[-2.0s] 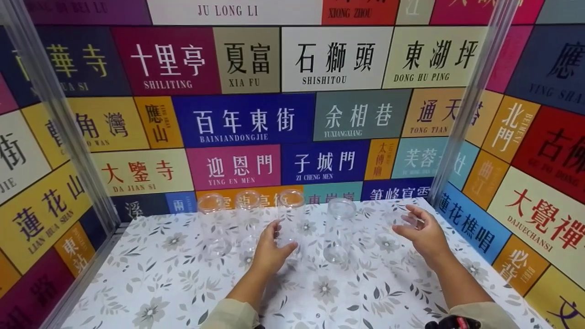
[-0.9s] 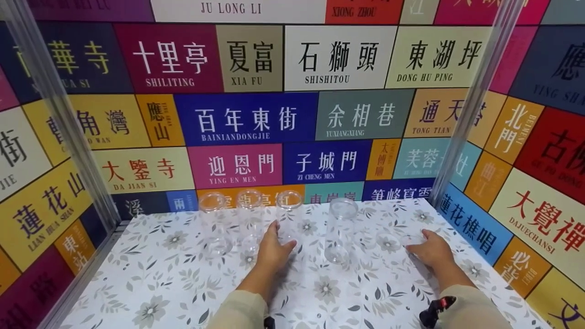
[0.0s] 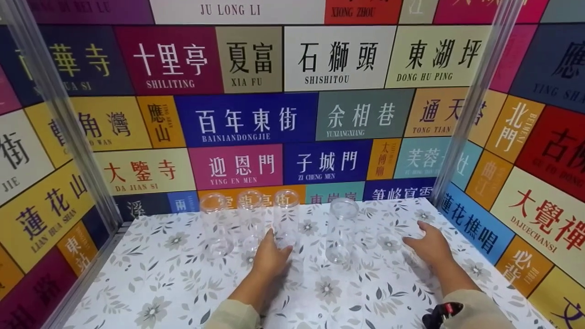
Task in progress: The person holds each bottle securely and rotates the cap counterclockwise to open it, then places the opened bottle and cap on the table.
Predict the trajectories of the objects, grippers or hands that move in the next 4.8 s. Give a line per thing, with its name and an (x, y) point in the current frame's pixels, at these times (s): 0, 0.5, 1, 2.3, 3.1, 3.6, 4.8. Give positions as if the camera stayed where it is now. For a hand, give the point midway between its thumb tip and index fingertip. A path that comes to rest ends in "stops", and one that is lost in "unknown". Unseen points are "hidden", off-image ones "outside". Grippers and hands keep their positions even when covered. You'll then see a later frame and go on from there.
clear plastic bottle: (341, 235) (341, 235) (341, 235) (339, 235) (333, 233) (329, 233) (307, 238)
clear plastic cap: (345, 207) (345, 207) (345, 207) (344, 207) (342, 205) (341, 203) (330, 211)
left hand: (286, 233) (293, 240) (318, 244) (336, 243) (335, 243) (328, 241) (302, 245)
right hand: (416, 225) (401, 214) (386, 206) (353, 202) (348, 200) (349, 198) (338, 208)

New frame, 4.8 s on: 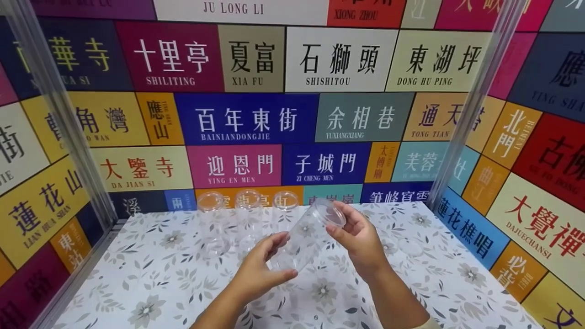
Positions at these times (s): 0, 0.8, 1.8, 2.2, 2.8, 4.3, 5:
clear plastic cap: (328, 213) (330, 220) (331, 222) (330, 221) (330, 222) (333, 225) (334, 226)

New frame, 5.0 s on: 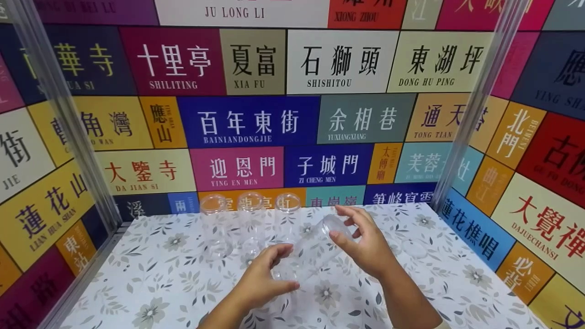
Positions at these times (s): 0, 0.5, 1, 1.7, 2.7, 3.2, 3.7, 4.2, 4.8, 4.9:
right hand: (338, 216) (335, 221) (339, 225) (336, 220) (339, 225) (337, 219) (335, 224) (337, 225) (347, 219) (350, 219)

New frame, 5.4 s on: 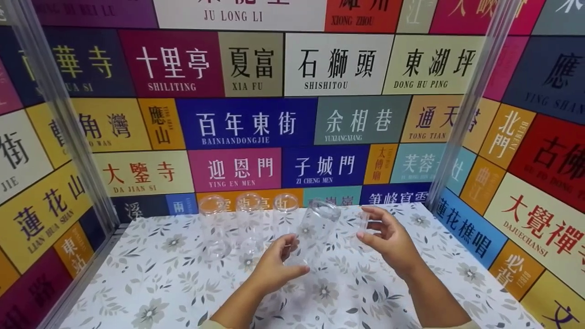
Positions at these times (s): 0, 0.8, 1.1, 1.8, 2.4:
clear plastic bottle: (310, 237) (325, 232) stops
clear plastic cap: (365, 222) (400, 238) (399, 243) (396, 265) (394, 265)
left hand: (309, 246) (328, 239) stops
right hand: (365, 216) (394, 232) (402, 238) (402, 258) (401, 261)

